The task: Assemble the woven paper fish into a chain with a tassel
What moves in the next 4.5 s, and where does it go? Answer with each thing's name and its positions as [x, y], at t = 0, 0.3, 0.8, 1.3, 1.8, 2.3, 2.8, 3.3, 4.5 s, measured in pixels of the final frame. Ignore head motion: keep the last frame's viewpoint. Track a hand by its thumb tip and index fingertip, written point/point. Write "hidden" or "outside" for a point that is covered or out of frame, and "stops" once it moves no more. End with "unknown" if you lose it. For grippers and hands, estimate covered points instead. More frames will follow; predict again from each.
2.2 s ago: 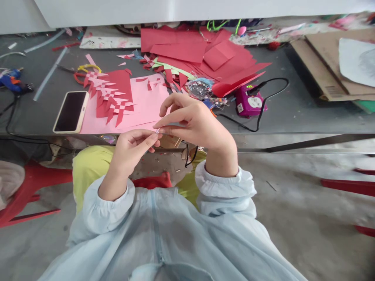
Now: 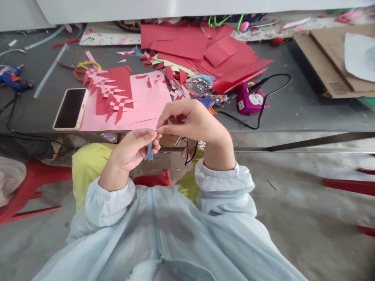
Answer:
light blue tassel: [150, 151] [145, 146] [149, 137] [153, 126] [157, 132] [155, 131] [152, 129] hidden [154, 129]
left hand: [163, 132]/[158, 140] [160, 129]/[154, 134] [155, 126]/[152, 130] [155, 127]/[152, 132] [157, 133]/[156, 137] [155, 130]/[154, 133] [151, 131]/[149, 133] [155, 132]/[150, 134] [155, 129]/[149, 131]
right hand: [158, 131]/[158, 131] [158, 125]/[158, 127] [153, 120]/[162, 127] [156, 125]/[152, 119] [157, 131]/[154, 133] [158, 125]/[161, 131] [154, 122]/[159, 128] [156, 130]/[157, 131] [153, 127]/[155, 128]

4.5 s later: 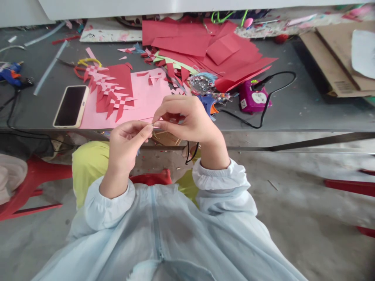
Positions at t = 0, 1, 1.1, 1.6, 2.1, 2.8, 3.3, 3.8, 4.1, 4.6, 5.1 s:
light blue tassel: [155, 127] [133, 140] [133, 140] [134, 138] [153, 128] [136, 136] [113, 167] [107, 178] [100, 165] [109, 153] [95, 162]
blue hot glue gun: [206, 102] [206, 102] [206, 102] [206, 102] [206, 102] [199, 102] [167, 117] hidden hidden hidden [40, 129]
left hand: [155, 127]/[150, 129] [149, 125]/[151, 121] [148, 125]/[150, 121] [146, 125]/[151, 128] [150, 130]/[153, 132] [132, 137]/[135, 139] [117, 142]/[120, 144] [117, 150]/[122, 150] [115, 154]/[119, 153] [112, 156]/[114, 151] [109, 151]/[112, 152]
right hand: [154, 125]/[155, 126] [152, 117]/[162, 129] [152, 118]/[162, 130] [162, 108]/[167, 128] [211, 118]/[214, 120] [201, 112]/[213, 111] [193, 123]/[195, 122] [104, 155]/[132, 129] [113, 152]/[127, 127] [109, 151]/[122, 126] [108, 146]/[121, 122]

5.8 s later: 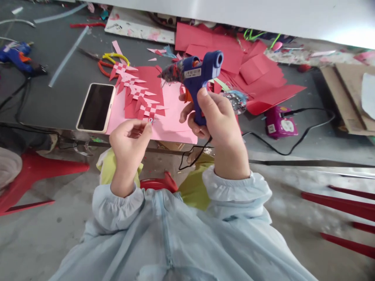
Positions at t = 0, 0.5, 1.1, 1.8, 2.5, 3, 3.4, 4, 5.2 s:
light blue tassel: [149, 122] [147, 124] [141, 138] [144, 140] stops
blue hot glue gun: [196, 76] [184, 98] [179, 108] [180, 111] [181, 113] [179, 110] [181, 112] stops
left hand: [149, 126]/[149, 126] [145, 128]/[145, 128] [147, 134]/[149, 131] [149, 135]/[150, 134] stops
right hand: [198, 86]/[179, 103] [188, 106]/[186, 129] [183, 118]/[179, 132] [184, 123]/[188, 139] [184, 124]/[188, 140] [185, 121]/[186, 138] [184, 125]/[188, 140] [185, 126]/[188, 139] [181, 124]/[188, 140]

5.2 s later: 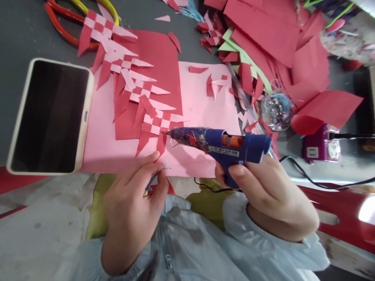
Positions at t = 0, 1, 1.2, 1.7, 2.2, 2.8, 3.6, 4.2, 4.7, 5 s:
light blue tassel: [152, 181] [154, 182] [152, 182] [220, 197] [225, 213] [169, 221] [162, 212] [156, 216] [157, 228] [156, 236]
blue hot glue gun: [227, 148] [237, 146] [236, 141] [222, 143] [207, 157] [204, 166] [204, 179] [207, 187] [212, 199] [212, 199]
left hand: [158, 170]/[161, 169] [157, 172]/[161, 172] [159, 171]/[164, 171] [199, 197]/[216, 205] [207, 208]/[226, 224] [188, 206]/[186, 201] [213, 208]/[167, 213] [201, 204]/[162, 225] [200, 211]/[158, 234] [203, 212]/[156, 241]
right hand: [226, 165]/[227, 184] [244, 163]/[231, 188] [240, 164]/[224, 182] [227, 173]/[213, 170] [220, 183]/[210, 158] [221, 190]/[221, 169] [215, 197]/[211, 169] [225, 211]/[219, 184] [234, 228]/[241, 201] [233, 227]/[236, 200]

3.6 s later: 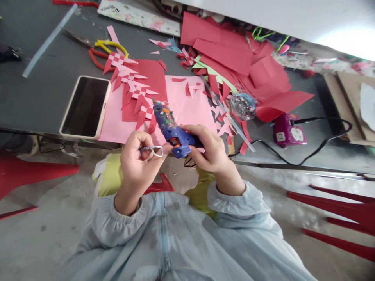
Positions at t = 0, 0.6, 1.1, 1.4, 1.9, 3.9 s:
light blue tassel: [146, 150] [143, 155] [144, 163] [143, 165] [142, 166] [154, 147]
blue hot glue gun: [173, 133] [173, 136] [175, 141] [175, 140] [174, 140] hidden
left hand: [178, 148]/[150, 152] [173, 152]/[146, 159] [173, 157]/[144, 165] [174, 156]/[142, 167] [174, 157]/[141, 167] [152, 147]/[153, 144]
right hand: [184, 150]/[178, 129] [188, 155]/[178, 131] [191, 160]/[183, 130] stops

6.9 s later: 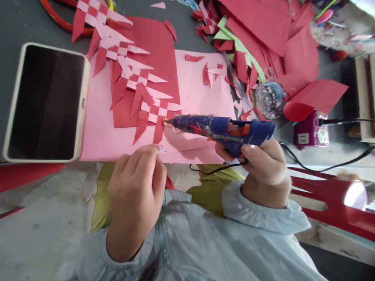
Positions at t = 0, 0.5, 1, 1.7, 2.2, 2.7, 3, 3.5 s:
light blue tassel: [160, 149] [152, 152] [159, 161] [163, 139] [162, 131] [159, 126] [159, 125] [170, 141]
blue hot glue gun: hidden [252, 115] [223, 127] stops
left hand: [155, 160]/[158, 151] [151, 159]/[155, 147] [164, 156]/[165, 147] [168, 149]/[165, 141] [164, 151]/[164, 136] [165, 154]/[162, 131] [166, 154]/[161, 133] [190, 157]/[180, 139]

